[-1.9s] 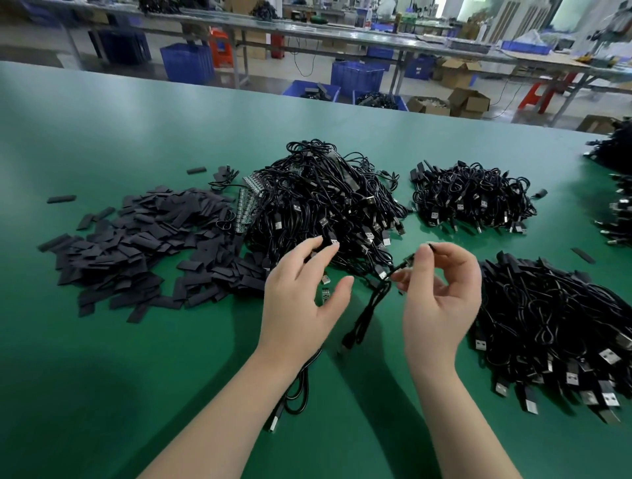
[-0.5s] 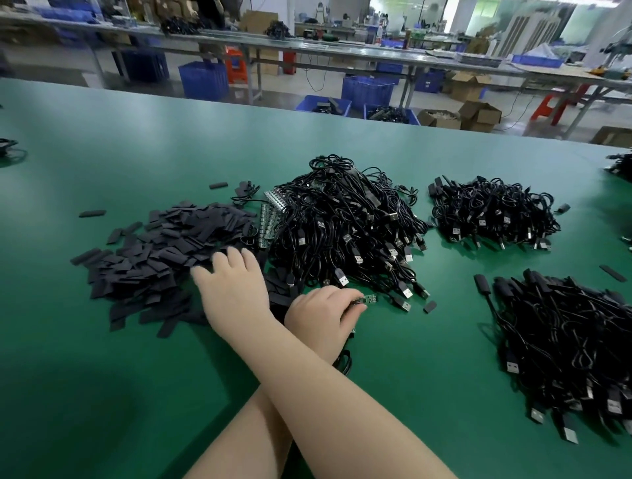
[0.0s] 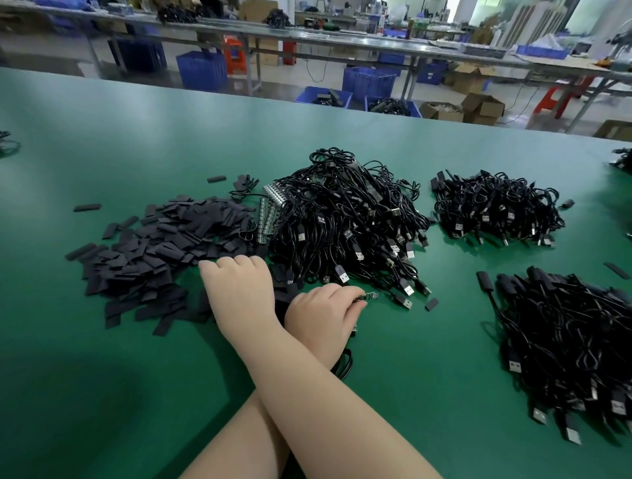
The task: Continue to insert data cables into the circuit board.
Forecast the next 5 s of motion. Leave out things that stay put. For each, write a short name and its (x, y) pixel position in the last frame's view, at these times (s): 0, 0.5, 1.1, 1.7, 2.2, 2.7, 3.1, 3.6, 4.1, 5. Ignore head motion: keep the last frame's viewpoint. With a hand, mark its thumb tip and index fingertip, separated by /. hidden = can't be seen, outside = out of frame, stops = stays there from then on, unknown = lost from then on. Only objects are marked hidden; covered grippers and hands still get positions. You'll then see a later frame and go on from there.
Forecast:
black USB cable with circuit board: hidden (332, 313) (342, 317) (347, 313) stops
flat black sleeve: hidden (372, 259) (395, 300) (397, 294) (400, 298) (404, 295) (401, 297) (395, 299) (399, 295) (405, 295)
right hand: (225, 288)/(213, 281) (379, 271)/(374, 256) (397, 297)/(400, 291) (388, 301)/(389, 282) (387, 304)/(392, 298) (397, 297)/(401, 299) (393, 301)/(402, 302) (388, 302)/(396, 299) (395, 296)/(398, 293) (402, 291)/(405, 298)

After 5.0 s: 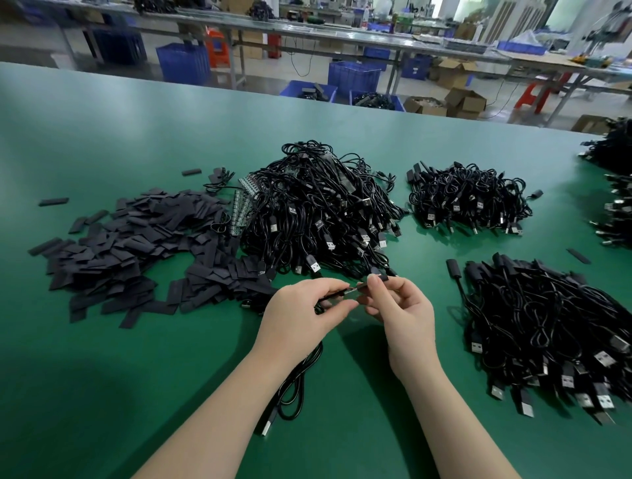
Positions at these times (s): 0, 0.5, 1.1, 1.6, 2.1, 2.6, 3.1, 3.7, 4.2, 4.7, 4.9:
black USB cable with circuit board: (316, 304) (314, 305) (313, 307) (315, 306) (314, 307) (311, 303) (313, 305) (312, 305) (332, 298) (468, 266) (590, 284)
flat black sleeve: (371, 282) (368, 283) (361, 286) (362, 286) (362, 286) (355, 281) (354, 285) (352, 281) (387, 270) (511, 199) (553, 221)
left hand: (351, 299)/(350, 285) (343, 290)/(345, 288) (346, 293)/(347, 287) (341, 292)/(344, 289) (343, 294)/(346, 289) (338, 292)/(339, 279) (341, 299)/(345, 283) (339, 295)/(340, 277) (341, 300)/(344, 285) (333, 282)/(334, 262) (322, 281)/(333, 266)
right hand: (369, 278)/(372, 285) (365, 281)/(368, 285) (356, 285)/(360, 289) (353, 288)/(361, 286) (349, 290)/(358, 289) (347, 289)/(367, 257) (350, 287)/(358, 258) (351, 290)/(361, 258) (370, 276)/(363, 281) (478, 233)/(471, 239) (556, 237)/(555, 239)

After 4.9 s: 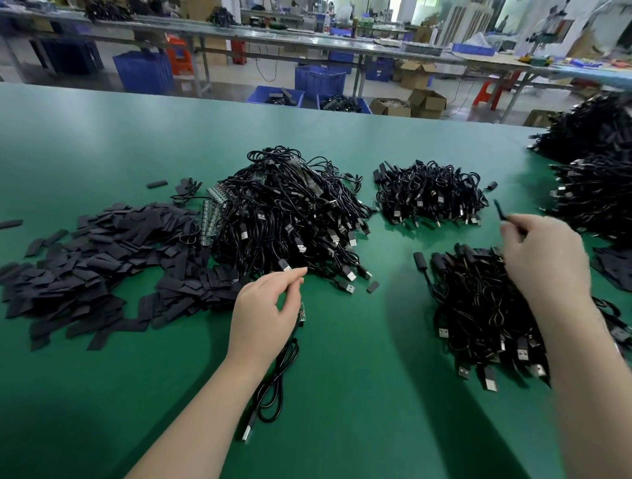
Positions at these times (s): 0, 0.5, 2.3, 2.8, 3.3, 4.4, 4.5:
black USB cable with circuit board: (533, 265) (520, 286) hidden hidden hidden hidden hidden
black USB cable with circuit board: (275, 380) (275, 380) hidden hidden (244, 328) (252, 327) (251, 328)
flat black sleeve: hidden hidden hidden hidden (297, 246) (322, 284) (322, 285)
left hand: (294, 283)/(304, 268) (265, 270)/(274, 251) unknown
right hand: (503, 225)/(504, 226) (386, 254)/(388, 245) (186, 258)/(171, 244) (193, 274)/(176, 263) (295, 248)/(296, 248) (318, 290)/(321, 268) (316, 292)/(317, 273)

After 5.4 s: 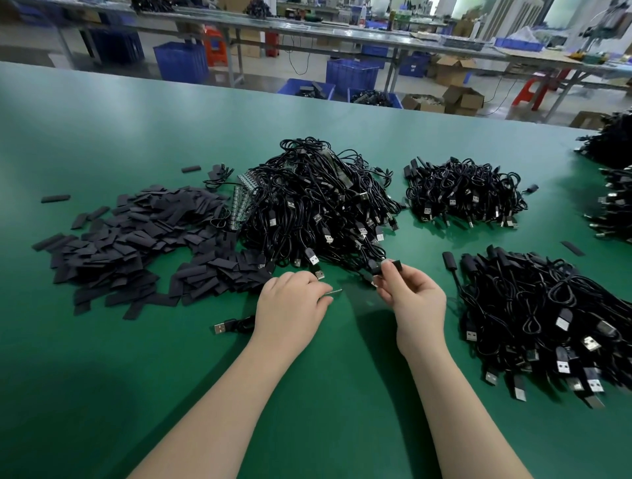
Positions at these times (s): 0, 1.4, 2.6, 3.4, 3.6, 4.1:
flat black sleeve: (391, 267) (369, 269) (362, 274) (359, 275) stops
left hand: (332, 288)/(334, 281) (338, 286)/(341, 270) (339, 287)/(345, 271) (341, 285)/(345, 272) (338, 282)/(337, 272) (340, 285)/(339, 276)
right hand: (384, 265)/(382, 268) (362, 268)/(362, 262) (358, 273)/(356, 267) (354, 273)/(353, 270) stops

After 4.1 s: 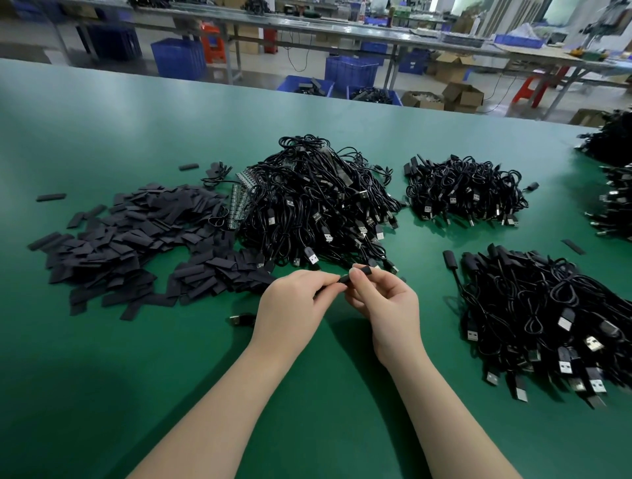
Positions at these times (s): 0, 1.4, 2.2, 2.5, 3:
black USB cable with circuit board: (284, 308) (283, 307) (284, 307) (296, 301) (325, 295)
flat black sleeve: (355, 276) (347, 276) (349, 276) (357, 266) (386, 232)
left hand: (340, 285)/(339, 276) (336, 288)/(343, 272) (336, 292)/(341, 277) (339, 291)/(337, 253) (339, 291)/(344, 276)
right hand: (352, 273)/(350, 271) (343, 276)/(353, 250) (341, 280)/(349, 252) (345, 273)/(340, 295) (345, 273)/(353, 246)

